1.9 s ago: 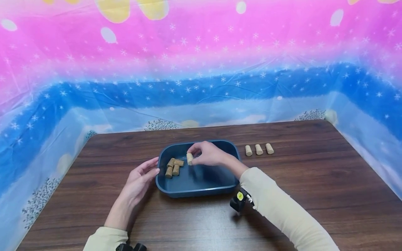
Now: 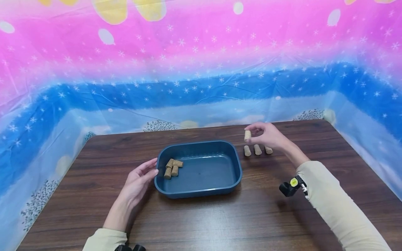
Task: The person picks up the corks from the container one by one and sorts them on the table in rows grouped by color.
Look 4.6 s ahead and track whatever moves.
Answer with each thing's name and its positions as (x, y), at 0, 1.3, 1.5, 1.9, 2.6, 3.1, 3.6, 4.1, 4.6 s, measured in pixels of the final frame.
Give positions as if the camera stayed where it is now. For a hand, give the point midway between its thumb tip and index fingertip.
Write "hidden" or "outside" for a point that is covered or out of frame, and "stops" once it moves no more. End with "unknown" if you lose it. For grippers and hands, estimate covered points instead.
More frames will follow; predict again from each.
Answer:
light beige cork: (247, 136) (278, 144) (279, 146) (280, 148) (280, 148) (275, 148) (280, 148) stops
right hand: (241, 135) (270, 142) (271, 143) (272, 145) (271, 146) (269, 145) (270, 145) (269, 145) (272, 138)

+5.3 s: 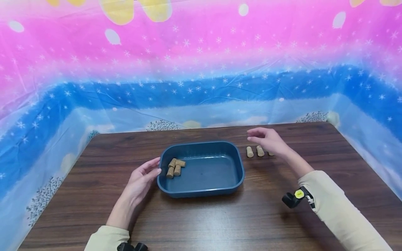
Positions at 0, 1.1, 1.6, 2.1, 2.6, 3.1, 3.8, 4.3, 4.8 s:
brown cork: (177, 170) (177, 170) (177, 170) (177, 170) (177, 174) (178, 175) (176, 169) (181, 158) (198, 150)
right hand: (242, 135) (185, 149) (176, 162) (175, 166) (173, 170) (173, 172) (172, 167) (179, 156) (195, 148)

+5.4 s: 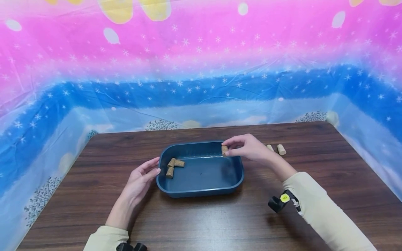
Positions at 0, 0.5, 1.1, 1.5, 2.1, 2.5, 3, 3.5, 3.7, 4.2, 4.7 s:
brown cork: (224, 150) (244, 155) (252, 167) stops
right hand: (219, 148) (238, 152) (246, 163) (246, 164) (246, 164) (246, 165) (246, 165) (247, 156) (242, 150) (213, 148) (185, 158)

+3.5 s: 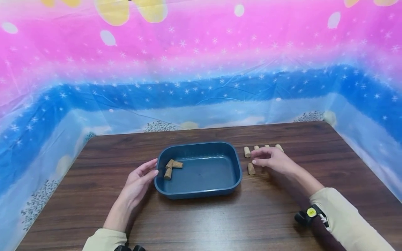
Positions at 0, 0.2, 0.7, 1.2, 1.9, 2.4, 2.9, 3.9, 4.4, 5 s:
brown cork: (168, 174) (168, 174) (168, 174) (168, 174) (168, 174) (168, 174) (167, 179) (170, 172) (174, 165) (187, 158)
right hand: (245, 156) (240, 150) (211, 149) (183, 159) (168, 167) (166, 170) (164, 175) (166, 170) (170, 163) (184, 156)

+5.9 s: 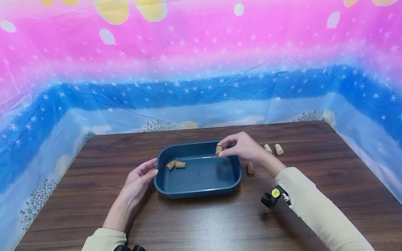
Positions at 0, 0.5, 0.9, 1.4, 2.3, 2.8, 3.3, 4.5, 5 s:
brown cork: (219, 151) (233, 151) (243, 154) (257, 161) (261, 168) stops
right hand: (214, 149) (227, 150) (238, 152) (250, 158) (254, 164) (254, 164) (254, 164) (229, 150) (200, 152)

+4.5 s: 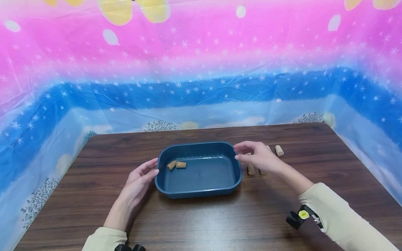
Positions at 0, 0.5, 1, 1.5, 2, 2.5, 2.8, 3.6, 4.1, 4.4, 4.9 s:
brown cork: (171, 165) (171, 165) (171, 165) (171, 165) (171, 165) (170, 170) (170, 170) (181, 155) (195, 147) (206, 143) (226, 141)
right hand: (230, 151) (201, 152) (178, 157) (172, 159) (168, 162) (164, 165) (165, 165) (176, 155) (191, 146) (202, 142) (219, 139)

